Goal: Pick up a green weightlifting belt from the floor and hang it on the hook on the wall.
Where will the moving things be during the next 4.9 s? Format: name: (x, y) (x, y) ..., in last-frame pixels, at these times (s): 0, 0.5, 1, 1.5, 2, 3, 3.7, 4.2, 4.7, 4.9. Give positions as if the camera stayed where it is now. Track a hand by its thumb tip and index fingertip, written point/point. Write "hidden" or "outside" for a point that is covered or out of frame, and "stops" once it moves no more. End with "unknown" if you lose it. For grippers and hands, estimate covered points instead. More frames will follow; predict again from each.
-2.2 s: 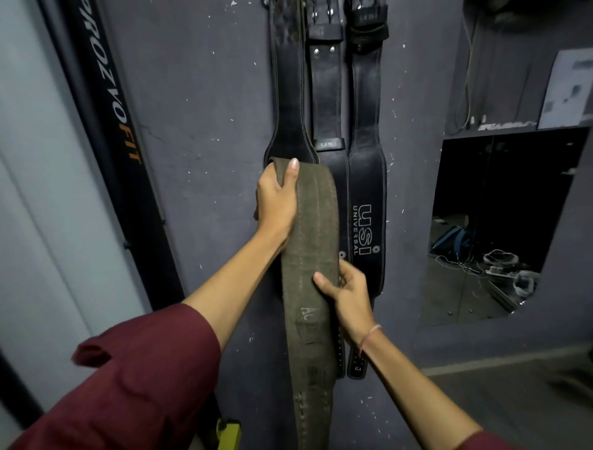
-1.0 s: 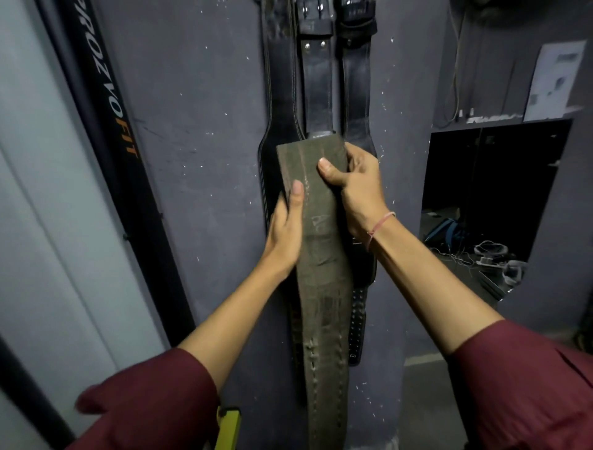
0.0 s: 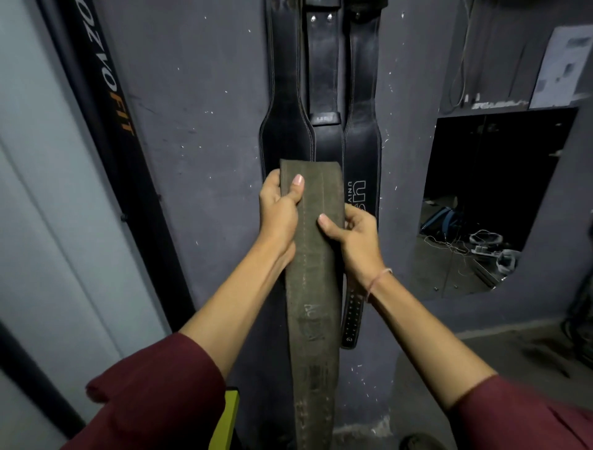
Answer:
green weightlifting belt: (313, 274) (316, 270) (321, 283) (321, 287) (311, 280) (327, 285) (315, 282) (286, 229) (260, 128) (257, 115)
left hand: (299, 179)/(303, 177) (302, 186)/(304, 183) (300, 190)/(302, 182) (302, 162)/(304, 158) (305, 163)/(301, 157) (275, 137)/(308, 155) (257, 132)/(280, 146) (202, 67)/(223, 94) outside outside
right hand: (319, 221)/(315, 213) (324, 168)/(311, 177) (322, 220)/(322, 207) (326, 196)/(319, 191) (322, 188)/(316, 183) (325, 164)/(322, 152) (337, 137)/(313, 148) (282, 75)/(265, 85) outside outside

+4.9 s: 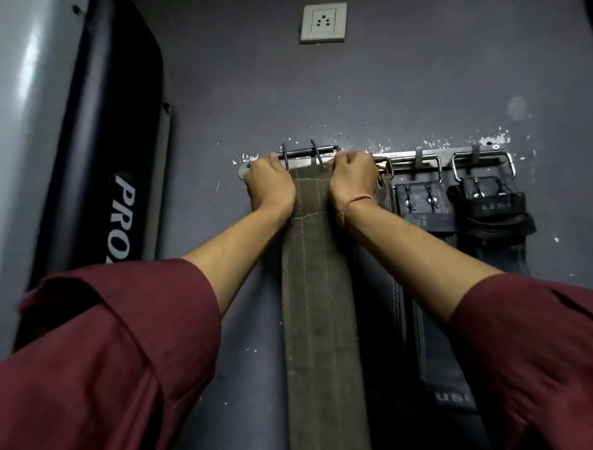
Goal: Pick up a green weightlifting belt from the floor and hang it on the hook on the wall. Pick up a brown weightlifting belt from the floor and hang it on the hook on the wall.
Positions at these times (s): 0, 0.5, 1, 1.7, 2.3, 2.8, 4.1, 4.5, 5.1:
green weightlifting belt: (322, 320) (320, 333) outside stops
left hand: (265, 151)/(277, 174) (277, 175)/(285, 203) (301, 370)/(305, 355) unknown
right hand: (344, 150)/(330, 171) (343, 176)/(337, 198) (349, 388)/(358, 370) unknown

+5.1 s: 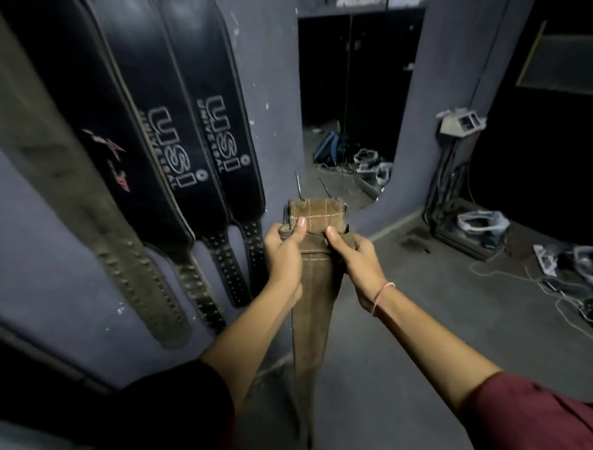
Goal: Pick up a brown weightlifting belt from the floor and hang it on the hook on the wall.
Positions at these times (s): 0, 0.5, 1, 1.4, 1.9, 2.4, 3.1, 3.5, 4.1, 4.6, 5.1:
brown weightlifting belt: (313, 306) (276, 255) (222, 226) (183, 221) (164, 205) (180, 207) (132, 166) (129, 144) (148, 163) (182, 193) (192, 201)
left hand: (307, 219)/(305, 228) (230, 135)/(224, 148) (169, 57)/(174, 88) outside/(101, 24) outside (110, 159)/(129, 157) outside outside (147, 195)/(132, 195) (87, 92)/(125, 119) (110, 96)/(97, 92)
right hand: (325, 229)/(320, 236) (267, 144)/(261, 139) (203, 95)/(207, 70) (171, 87)/(165, 81) (132, 85)/(125, 81) (123, 23)/(122, 33) (136, 174)/(135, 158) (169, 253)/(160, 233) (89, 71)/(90, 33) (138, 122)/(139, 84) (133, 20)/(122, 89)

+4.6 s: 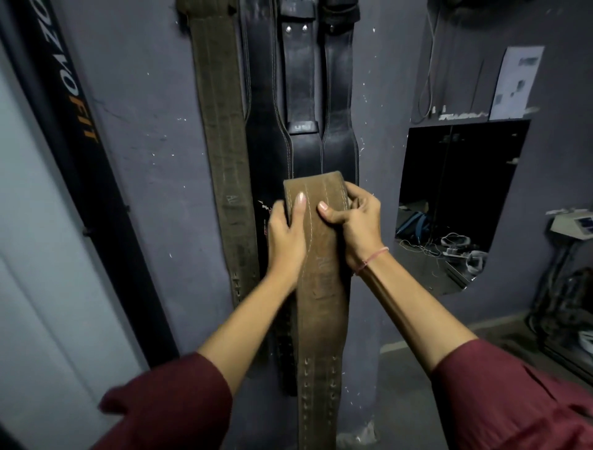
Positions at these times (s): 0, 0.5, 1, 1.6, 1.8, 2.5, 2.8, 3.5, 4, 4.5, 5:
brown weightlifting belt: (321, 251) (328, 257) (321, 282) (314, 282) (314, 279) (304, 251) (296, 229) (226, 113) (185, 85) (194, 102) (205, 140)
left hand: (301, 196)/(307, 207) (311, 199)/(310, 198) (296, 198)/(302, 196) (285, 187)/(313, 189) (259, 148)/(292, 160) (276, 132)/(284, 139) (252, 95)/(264, 116) outside outside outside (166, 27)/(156, 27)
right hand: (317, 210)/(320, 191) (333, 168)/(310, 192) (329, 204)/(323, 197) (311, 188)/(313, 167) (316, 192)/(318, 166) (326, 127)/(302, 144) (316, 98)/(300, 117) outside outside outside (222, 53)/(225, 47)

